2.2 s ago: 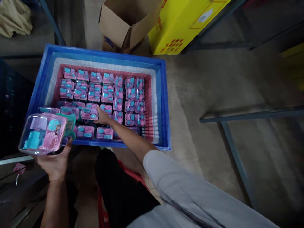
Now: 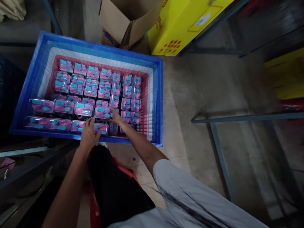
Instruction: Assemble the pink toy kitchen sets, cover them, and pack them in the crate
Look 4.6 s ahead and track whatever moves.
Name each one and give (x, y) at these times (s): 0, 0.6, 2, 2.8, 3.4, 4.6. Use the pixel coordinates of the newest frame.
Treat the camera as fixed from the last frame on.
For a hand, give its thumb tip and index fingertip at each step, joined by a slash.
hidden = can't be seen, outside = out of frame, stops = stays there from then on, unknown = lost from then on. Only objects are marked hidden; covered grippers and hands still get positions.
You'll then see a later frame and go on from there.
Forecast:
left hand: (100, 128)/(95, 117) (99, 131)/(95, 122) outside outside outside unknown

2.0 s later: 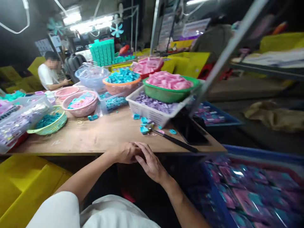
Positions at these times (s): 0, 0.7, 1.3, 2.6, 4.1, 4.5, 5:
large yellow box: (28, 190) (28, 190) (28, 190) hidden outside outside outside
left hand: (136, 159)/(142, 153) (107, 148)/(107, 142) (103, 148)/(103, 138) unknown
right hand: (136, 153)/(132, 143) (110, 146)/(108, 138) (101, 146)/(99, 139) (101, 156)/(97, 149) (56, 206)/(56, 203) outside/(56, 210) outside

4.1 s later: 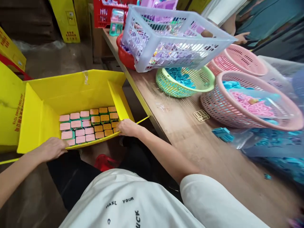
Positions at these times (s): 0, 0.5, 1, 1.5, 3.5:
pink and teal toy kitchen base: (68, 137) (68, 137) (68, 137) (74, 143) (181, 105)
left hand: (64, 147)/(62, 150) (66, 154)/(67, 159) (69, 142)/(64, 136) (73, 147)/(74, 141) (129, 102)/(135, 89)
right hand: (120, 133)/(120, 131) (113, 144)/(116, 134) (87, 128)/(88, 125) (83, 134)/(83, 125) (238, 131)/(240, 130)

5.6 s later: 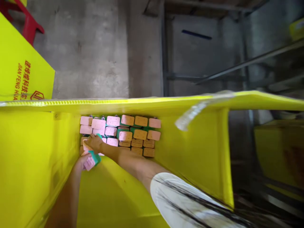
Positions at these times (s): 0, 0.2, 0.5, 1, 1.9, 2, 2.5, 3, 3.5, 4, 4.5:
pink and teal toy kitchen base: (93, 143) (105, 135) (191, 176) hidden hidden hidden hidden hidden hidden hidden hidden
right hand: (93, 151)/(86, 142) (108, 150)/(101, 137) outside/(236, 199) unknown

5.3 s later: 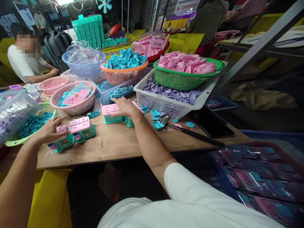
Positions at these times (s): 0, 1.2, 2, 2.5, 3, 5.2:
pink and teal toy kitchen base: (61, 138) (62, 131) stops
pink and teal toy kitchen base: (113, 113) (103, 119) (101, 120) (102, 120) (100, 115) (100, 115)
pink and teal toy kitchen base: (133, 114) (130, 116) (123, 124) (121, 118) (122, 118) (137, 113)
left hand: (71, 130)/(66, 118) (104, 121)/(104, 110) (101, 122)/(100, 112) (102, 122)/(101, 112) (57, 116)/(46, 113) (155, 87)/(157, 84)
right hand: (109, 118)/(110, 100) (120, 114)/(125, 104) (127, 134)/(123, 107) (111, 123)/(124, 106) (104, 127)/(101, 111) (173, 85)/(168, 85)

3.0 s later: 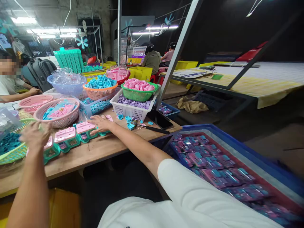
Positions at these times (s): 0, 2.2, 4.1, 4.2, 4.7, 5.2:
pink and teal toy kitchen base: (105, 125) (117, 120) stops
handful of small purple toy parts: hidden hidden hidden hidden (123, 120) (109, 137)
left hand: (48, 126)/(34, 125) (126, 101)/(128, 99) (123, 102)/(120, 99) (124, 101)/(120, 99) (124, 120)/(122, 121) (111, 138)/(110, 138)
right hand: (91, 133)/(88, 120) (137, 99)/(134, 99) stops

